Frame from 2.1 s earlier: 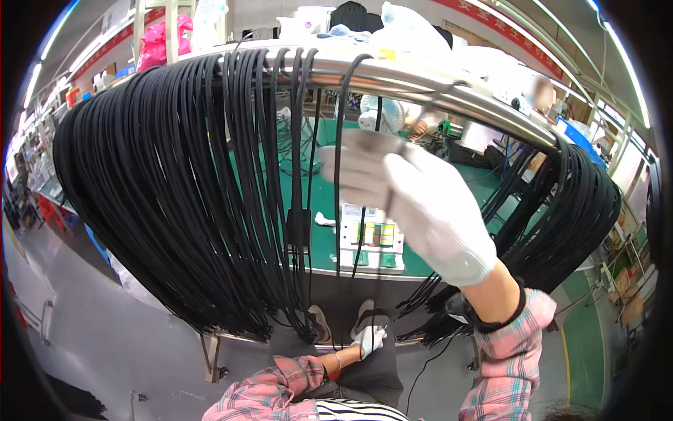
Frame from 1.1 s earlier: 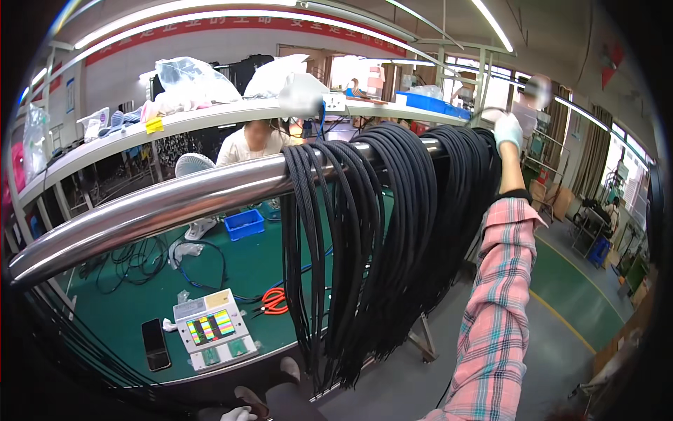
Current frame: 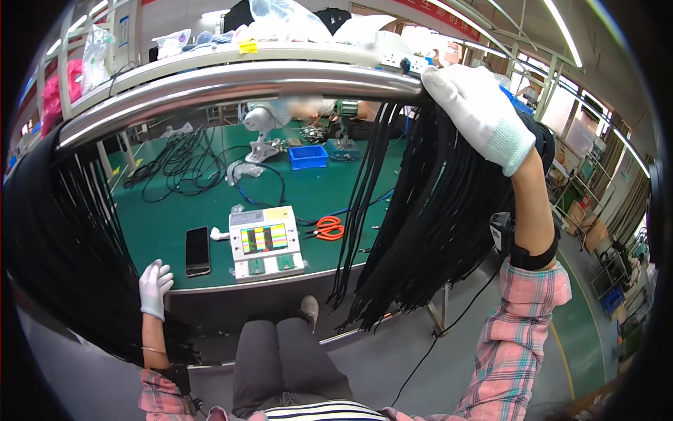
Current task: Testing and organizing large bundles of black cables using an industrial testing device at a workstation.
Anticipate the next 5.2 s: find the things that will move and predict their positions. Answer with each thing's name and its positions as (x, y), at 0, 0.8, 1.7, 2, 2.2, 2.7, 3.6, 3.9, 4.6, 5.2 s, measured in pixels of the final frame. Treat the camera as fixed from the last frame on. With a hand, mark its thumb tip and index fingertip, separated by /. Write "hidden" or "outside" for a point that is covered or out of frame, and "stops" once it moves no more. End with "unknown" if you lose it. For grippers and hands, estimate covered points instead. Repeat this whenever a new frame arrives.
black braided cable: hidden (249, 174) (308, 212) (324, 204) (320, 198) (330, 185) (331, 196) (338, 190) (157, 244) (157, 244)
black braided cable: hidden hidden hidden hidden hidden hidden hidden hidden (415, 81) (389, 58)
left hand: (155, 264)/(160, 261) (293, 267)/(282, 237) (286, 323)/(295, 323) (284, 319)/(290, 319) (268, 293)/(277, 298) (264, 279)/(277, 283) (298, 339)/(304, 343) (334, 379)/(341, 376) (253, 279)/(261, 266) (299, 278)/(290, 250)
right hand: (435, 97)/(423, 72) (286, 77)/(276, 43) (304, 334)/(297, 326) (297, 298)/(292, 300) (301, 287)/(295, 288) (298, 283)/(293, 287) (297, 276)/(293, 285) (295, 272)/(291, 283) (419, 80)/(410, 54) (381, 34)/(385, 15)

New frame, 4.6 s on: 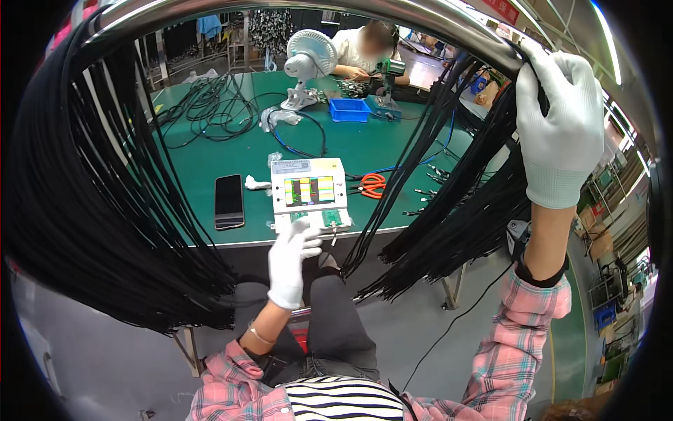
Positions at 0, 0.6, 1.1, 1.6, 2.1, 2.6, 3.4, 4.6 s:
black braided cable: (158, 132) (158, 132) (158, 132) (158, 132) (194, 196) (194, 193) (210, 178) (210, 178)
black braided cable: (531, 68) (513, 40) (369, 147) (382, 165) (401, 144) (442, 124) (442, 132) (416, 149)
left hand: (298, 234)/(305, 220) (350, 236)/(342, 205) (333, 295)/(337, 283) (332, 288)/(341, 287) (300, 242)/(303, 241) (309, 238)/(320, 245) (300, 229)/(321, 239) (359, 310)/(359, 282)
right hand: (533, 69)/(533, 45) (517, 18)/(515, 1) (334, 251)/(327, 248) (353, 300)/(344, 290) (347, 232)/(342, 236) (337, 239)/(340, 239) (344, 235)/(332, 243) (350, 234)/(346, 227)

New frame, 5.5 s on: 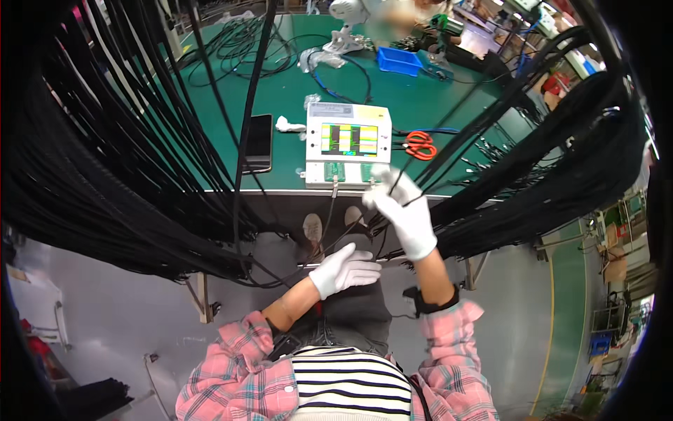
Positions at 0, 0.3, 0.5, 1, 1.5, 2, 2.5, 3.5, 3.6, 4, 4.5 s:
black braided cable: (248, 116) (248, 116) (248, 116) (221, 124) (249, 115) (258, 103) (258, 103) (258, 103) (258, 103) hidden hidden
black braided cable: (447, 118) (498, 141) (460, 143) (459, 107) (499, 93) (499, 98) (509, 99) (514, 107) (513, 112) (451, 85) (191, 74)
left hand: (356, 243)/(374, 256) (354, 242)/(364, 248) (352, 246)/(362, 246) (323, 210)/(322, 201) (334, 189)/(343, 197) (328, 189)/(350, 207) (330, 182)/(350, 201) (367, 289)/(368, 292) (378, 305)/(379, 304) (248, 203)/(256, 183) (377, 212)/(377, 180)
right hand: (380, 198)/(380, 174) (353, 304)/(344, 298) (375, 274)/(371, 262) (379, 199)/(370, 203) (365, 192)/(360, 201) (371, 203)/(365, 208) (366, 198)/(360, 204) (365, 190)/(358, 198) (367, 189)/(359, 197) (560, 132)/(593, 117) unknown

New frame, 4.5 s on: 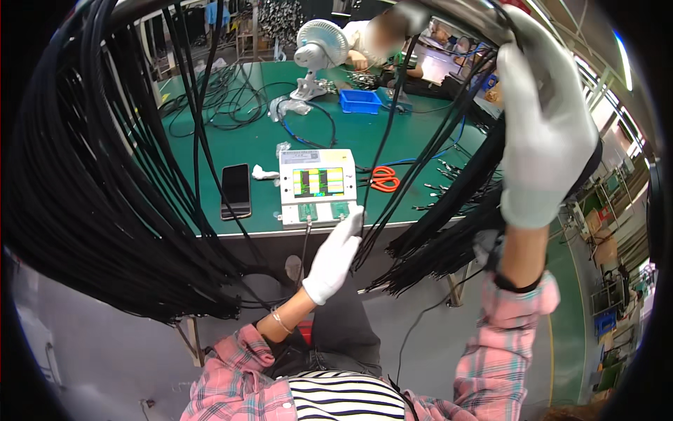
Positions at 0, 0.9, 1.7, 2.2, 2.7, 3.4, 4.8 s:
black braided cable: (198, 132) (198, 132) (219, 159) (253, 157) (253, 157) (253, 157) hidden
black braided cable: (391, 116) (433, 155) (453, 121) (462, 123) (467, 122) (466, 130) (262, 122)
left hand: (355, 242)/(353, 214) (343, 276)/(343, 266) (313, 224)/(321, 231) (315, 228)/(330, 242) (313, 223)/(331, 242) (307, 223)/(332, 233) (312, 252)/(297, 225)
right hand: (500, 65)/(513, 28) (356, 277)/(355, 273) (346, 224)/(343, 228) (358, 233)/(356, 230) (351, 239)/(344, 248) (354, 226)/(344, 232) (539, 59)/(539, 31)

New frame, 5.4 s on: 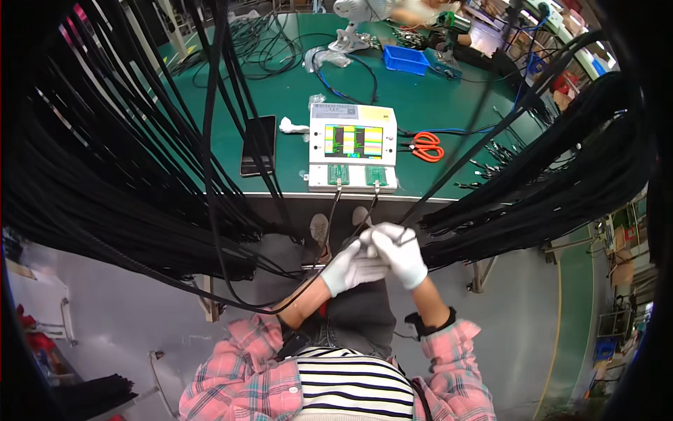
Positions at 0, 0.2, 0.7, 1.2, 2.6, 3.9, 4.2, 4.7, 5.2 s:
black braided cable: (208, 121) (208, 121) (208, 121) (208, 121) (362, 57) (264, 129) (264, 129) (264, 129) hidden
black braided cable: (478, 111) (494, 128) (518, 297) (436, 128) (564, 133) (412, 111) (479, 102) (478, 107) (513, 100)
black braided cable: hidden hidden hidden hidden hidden (475, 119) (542, 106) (537, 120) (566, 114)
left hand: (360, 241)/(379, 253) (370, 251)/(377, 263) (363, 265)/(374, 267) (368, 268)/(368, 252) (350, 234)/(360, 236) (354, 244)/(368, 258) (361, 239)/(368, 248) (358, 247)/(364, 244) (348, 207)/(353, 209)
right hand: (374, 236)/(365, 239) (363, 285)/(356, 278) (397, 256)/(389, 249) (392, 227)/(381, 234) (357, 233)/(365, 229) (381, 200)/(375, 198) (348, 301)/(341, 296) (367, 221)/(360, 219) (390, 200)/(379, 204)

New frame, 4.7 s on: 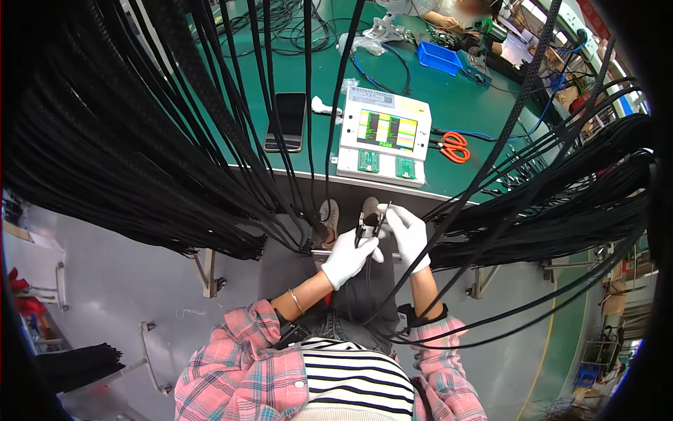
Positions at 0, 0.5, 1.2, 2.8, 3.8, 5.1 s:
black braided cable: (513, 118) (549, 118) (545, 116) (496, 315) (338, 104) (402, 100)
black braided cable: (568, 142) (596, 143) (592, 136) (602, 255) (596, 202) (541, 124)
left hand: (377, 239)/(382, 236) (373, 196)/(377, 199) (371, 182)/(363, 190) (322, 200)/(333, 182) (377, 237)/(385, 250) (371, 187)/(368, 192)
right hand: (388, 214)/(381, 211) (416, 195)/(403, 198) (398, 194)/(395, 196) (577, 197)/(594, 189) (395, 234)/(387, 235) (403, 188)/(399, 194)

